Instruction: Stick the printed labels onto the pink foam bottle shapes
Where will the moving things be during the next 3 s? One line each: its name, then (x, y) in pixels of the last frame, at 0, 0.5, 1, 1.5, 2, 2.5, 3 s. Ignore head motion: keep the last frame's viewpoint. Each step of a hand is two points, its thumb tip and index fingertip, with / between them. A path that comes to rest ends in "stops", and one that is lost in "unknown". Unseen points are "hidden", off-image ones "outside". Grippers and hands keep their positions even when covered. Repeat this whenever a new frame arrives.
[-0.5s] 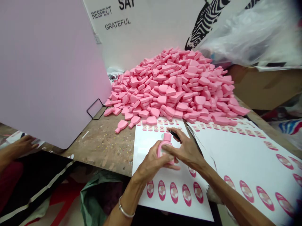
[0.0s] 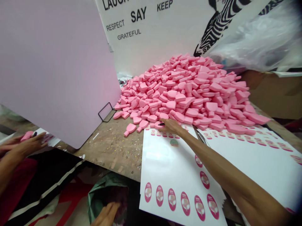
pink foam bottle: (159, 126) (161, 152) (170, 145) (168, 144) (174, 148) stops
round green label: (174, 143) (174, 143) (174, 143) (179, 137) (174, 148) stops
small black tool: (162, 124) (172, 132) (185, 141) (194, 137) (193, 147) stops
right hand: (158, 128)/(160, 123) (174, 146)/(175, 154) (181, 140)/(182, 142) (184, 135)/(186, 139) (180, 144)/(176, 141) (179, 145)/(176, 142) (180, 146)/(179, 139)

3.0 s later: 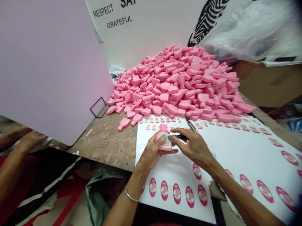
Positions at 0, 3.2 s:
small black tool: (181, 137) (208, 163)
left hand: (167, 136)/(170, 134) (235, 171)/(224, 169)

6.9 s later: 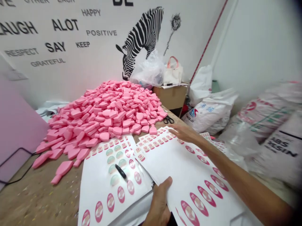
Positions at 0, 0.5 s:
stack of used sticker sheets: (184, 176) (204, 189)
left hand: (172, 177)/(168, 172) (197, 198)/(188, 190)
right hand: (173, 131)/(173, 130) (263, 216)/(233, 207)

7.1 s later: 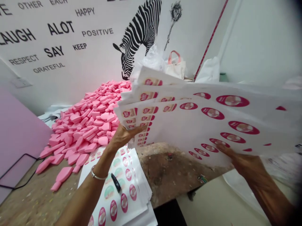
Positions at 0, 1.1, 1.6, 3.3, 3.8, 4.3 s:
stack of used sticker sheets: (193, 126) (185, 148) (185, 148) (186, 148) (185, 149) (181, 143)
left hand: (146, 130)/(145, 121) (142, 138)/(143, 130) (141, 136)/(141, 130) (153, 128)/(150, 119) (146, 146)/(146, 138) (148, 134)/(145, 130)

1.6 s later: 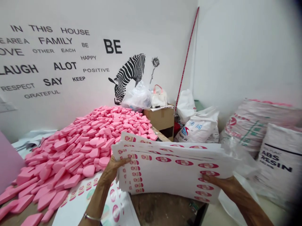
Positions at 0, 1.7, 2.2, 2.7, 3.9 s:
left hand: (131, 160)/(131, 153) (141, 151)/(139, 142) (136, 171)/(136, 162) (137, 158)/(135, 153) (140, 160)/(136, 155)
right hand: (203, 173)/(201, 166) (194, 170)/(196, 164) (195, 171)/(199, 165) (192, 159)/(194, 155) (198, 153)/(204, 140)

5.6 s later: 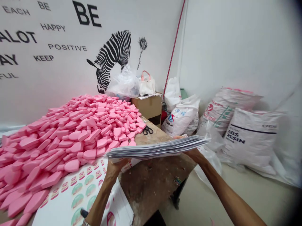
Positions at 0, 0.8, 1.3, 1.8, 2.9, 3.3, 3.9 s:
stack of used sticker sheets: (156, 149) (148, 140) (150, 144) (148, 147) (156, 146) (149, 149) (147, 149)
left hand: (131, 157)/(127, 154) (122, 148)/(120, 143) (127, 150)/(124, 146) (128, 155)/(126, 152) (126, 157)/(124, 155) (128, 155)/(126, 152) (128, 160)/(123, 157)
right hand: (176, 150)/(174, 140) (168, 137)/(171, 133) (172, 137)/(173, 135) (162, 120)/(160, 115) (97, 159)/(96, 137) (170, 146)/(167, 131) (170, 137)/(168, 134)

